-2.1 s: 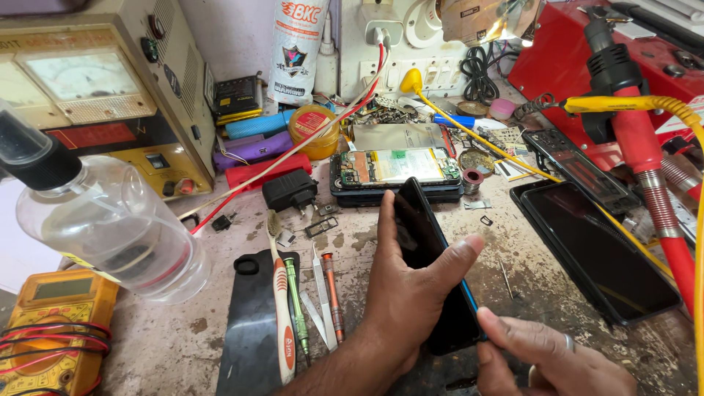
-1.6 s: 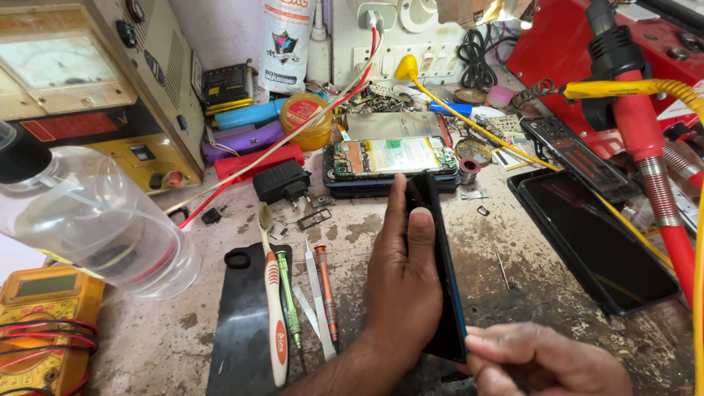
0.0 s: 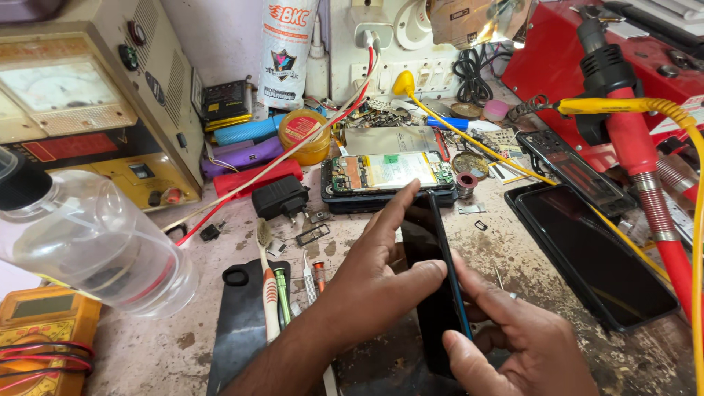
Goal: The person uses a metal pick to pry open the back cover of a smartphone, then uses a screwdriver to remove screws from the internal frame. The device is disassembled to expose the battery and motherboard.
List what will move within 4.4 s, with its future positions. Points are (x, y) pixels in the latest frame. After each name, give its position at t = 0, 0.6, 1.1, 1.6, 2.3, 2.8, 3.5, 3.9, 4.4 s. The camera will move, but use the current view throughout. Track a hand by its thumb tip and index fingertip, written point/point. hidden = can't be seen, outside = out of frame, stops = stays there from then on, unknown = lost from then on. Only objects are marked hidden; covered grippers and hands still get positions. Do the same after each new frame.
blue Vivo smartphone: (438, 280) (430, 297) (355, 261) (305, 229) (311, 235) (308, 236) (316, 238) (348, 247) (350, 251)
opened phone with exposed white battery: (389, 173) (389, 173) (389, 173) (379, 176) (385, 189) (397, 165) (373, 172) (385, 160) (391, 172)
dark phone chassis with grey battery: (374, 205) (374, 205) (374, 205) (374, 205) (385, 218) (384, 200) (374, 202) (398, 187) (392, 205)
left hand: (431, 272)/(412, 189) (434, 248)/(410, 204) (331, 197)/(330, 177) (253, 164)/(262, 147) (261, 168)/(270, 152) (260, 172)/(268, 156) (272, 176)/(275, 160) (328, 172)/(364, 172) (332, 177)/(374, 175)
right hand: (459, 341)/(465, 269) (467, 276)/(452, 248) (439, 204)/(436, 163) (400, 222)/(401, 172) (404, 234)/(386, 167) (409, 198)/(397, 143) (400, 212)/(372, 138) (406, 199)/(376, 137) (424, 212)/(419, 198)

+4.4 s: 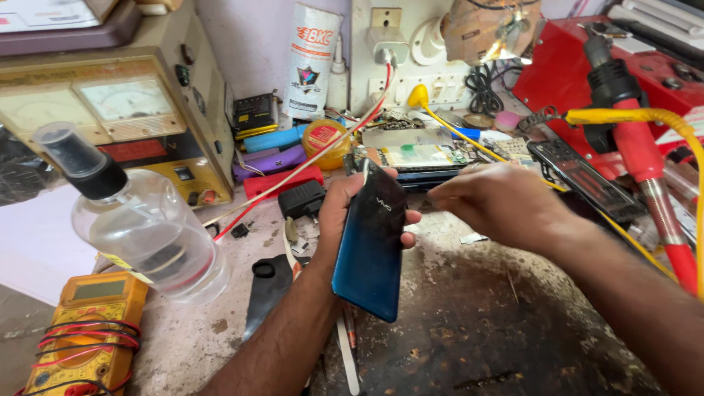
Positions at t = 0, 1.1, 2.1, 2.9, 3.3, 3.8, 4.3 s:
blue Vivo smartphone: (371, 242) (427, 267) (448, 260) (472, 249) (478, 252) (484, 256) (479, 254)
left hand: (356, 175)/(393, 175) (462, 251)/(421, 183) (441, 304)/(461, 206) (487, 303)/(453, 210) (481, 309)/(475, 208) (480, 317)/(480, 213) (487, 312)/(466, 204)
right hand: (438, 208)/(434, 197) (478, 212)/(462, 196) (490, 235)/(484, 229) (540, 219)/(540, 206) (545, 222)/(552, 217) (554, 221)/(559, 211) (523, 217)/(534, 207)

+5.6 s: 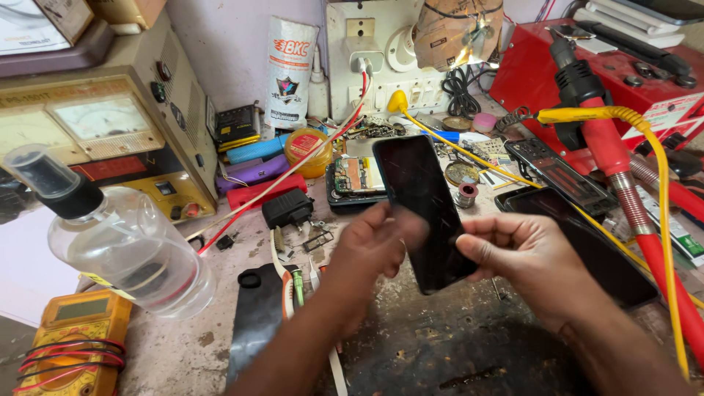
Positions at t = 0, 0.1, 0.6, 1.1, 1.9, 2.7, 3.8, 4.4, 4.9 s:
blue Vivo smartphone: (424, 213) (417, 217) (421, 233) (423, 234) (419, 233) (392, 228) (416, 243) stops
SIM card tray: hidden hidden hidden (467, 270) (464, 272) (425, 223) hidden hidden hidden
left hand: (417, 229)/(418, 215) (426, 240)/(419, 219) (434, 257)/(426, 237) (430, 256)/(423, 233) (430, 248)/(421, 222) (399, 233)/(389, 219) (424, 227)/(421, 233) stops
right hand: (466, 243)/(455, 229) (463, 256)/(454, 240) (465, 275)/(462, 260) (475, 280)/(455, 264) (473, 270)/(461, 275) (434, 227)/(438, 226) (463, 291)/(446, 268) (466, 297)/(451, 274) (468, 296)/(452, 271)

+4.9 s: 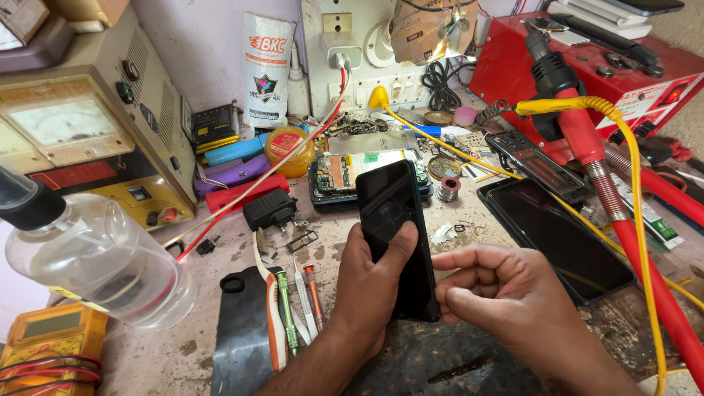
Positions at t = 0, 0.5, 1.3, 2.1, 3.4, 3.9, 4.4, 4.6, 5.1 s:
blue Vivo smartphone: (399, 241) (408, 240) (432, 263) (467, 261) (448, 268) (442, 273) (452, 273) (449, 266) (455, 267)
left hand: (408, 226)/(401, 227) (422, 225)/(401, 229) (431, 226)/(437, 255) (506, 312)/(457, 254) (455, 233)/(390, 195) (448, 225)/(392, 192) (452, 221)/(403, 185) (455, 229)/(406, 176) (436, 198)/(417, 198)
right hand: (450, 291)/(434, 267) (448, 263)/(440, 245) (468, 233)/(464, 175) (531, 213)/(512, 206) (502, 299)/(505, 265) (497, 313)/(502, 291) (500, 304)/(501, 291) (501, 312)/(495, 300) (463, 346)/(495, 251)

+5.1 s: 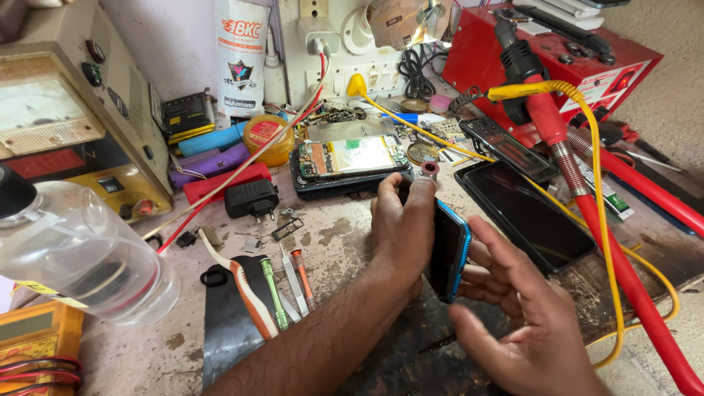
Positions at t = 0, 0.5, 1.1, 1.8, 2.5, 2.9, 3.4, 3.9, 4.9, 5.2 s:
blue Vivo smartphone: (443, 242) (447, 240) (469, 210) (475, 214) (473, 214) (463, 227) (440, 234) (448, 237) (450, 241) (444, 234)
left hand: (424, 176)/(403, 178) (422, 179)/(389, 168) (499, 254)/(439, 164) (495, 254)/(482, 186) (488, 246)/(477, 183) (449, 179)/(423, 169) (441, 198)/(410, 176) (441, 183)/(434, 170) (452, 188)/(422, 172) (458, 191)/(416, 158)
right hand: (455, 314)/(482, 223) (462, 311)/(488, 226) (468, 278)/(513, 204) (477, 285)/(513, 212) (479, 267)/(504, 203) (478, 279)/(506, 216) (460, 280)/(465, 258) (468, 277)/(470, 272) (484, 277)/(490, 263) (482, 289)/(484, 272)

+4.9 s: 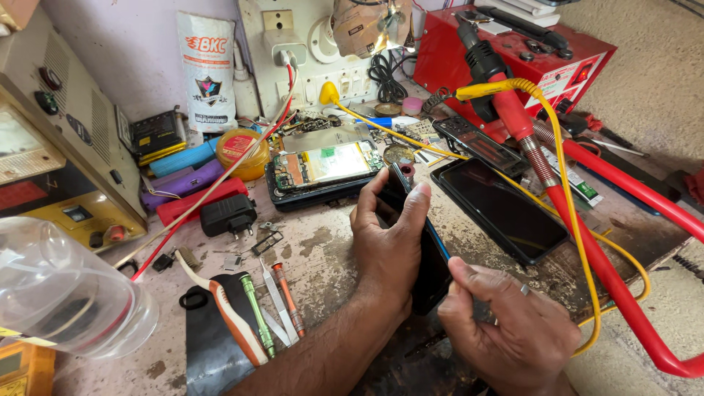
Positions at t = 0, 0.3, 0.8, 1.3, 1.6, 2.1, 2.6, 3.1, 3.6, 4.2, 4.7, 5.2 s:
blue Vivo smartphone: (424, 242) (418, 235) (422, 234) (417, 236) (426, 248) (406, 233) (403, 229) (408, 236) (407, 229) (409, 224) (423, 213) (418, 214)
left hand: (421, 189)/(394, 175) (428, 192)/(386, 162) (439, 199)/(398, 165) (441, 208)/(404, 162) (423, 203)/(410, 169) (404, 173)/(380, 168) (399, 172)/(367, 163) (390, 173)/(379, 184) (405, 175)/(363, 166) (430, 193)/(378, 149) (454, 241)/(391, 158) (441, 243)/(389, 163)
right hand: (458, 276)/(462, 261) (459, 287)/(459, 270) (457, 289)/(455, 282) (453, 284)/(454, 253) (449, 259)/(454, 210) (442, 281)/(455, 225) (436, 288)/(454, 228) (435, 267)/(442, 233) (447, 275)/(451, 228) (447, 278)/(453, 211) (456, 260)/(472, 188) (452, 260)/(461, 194)

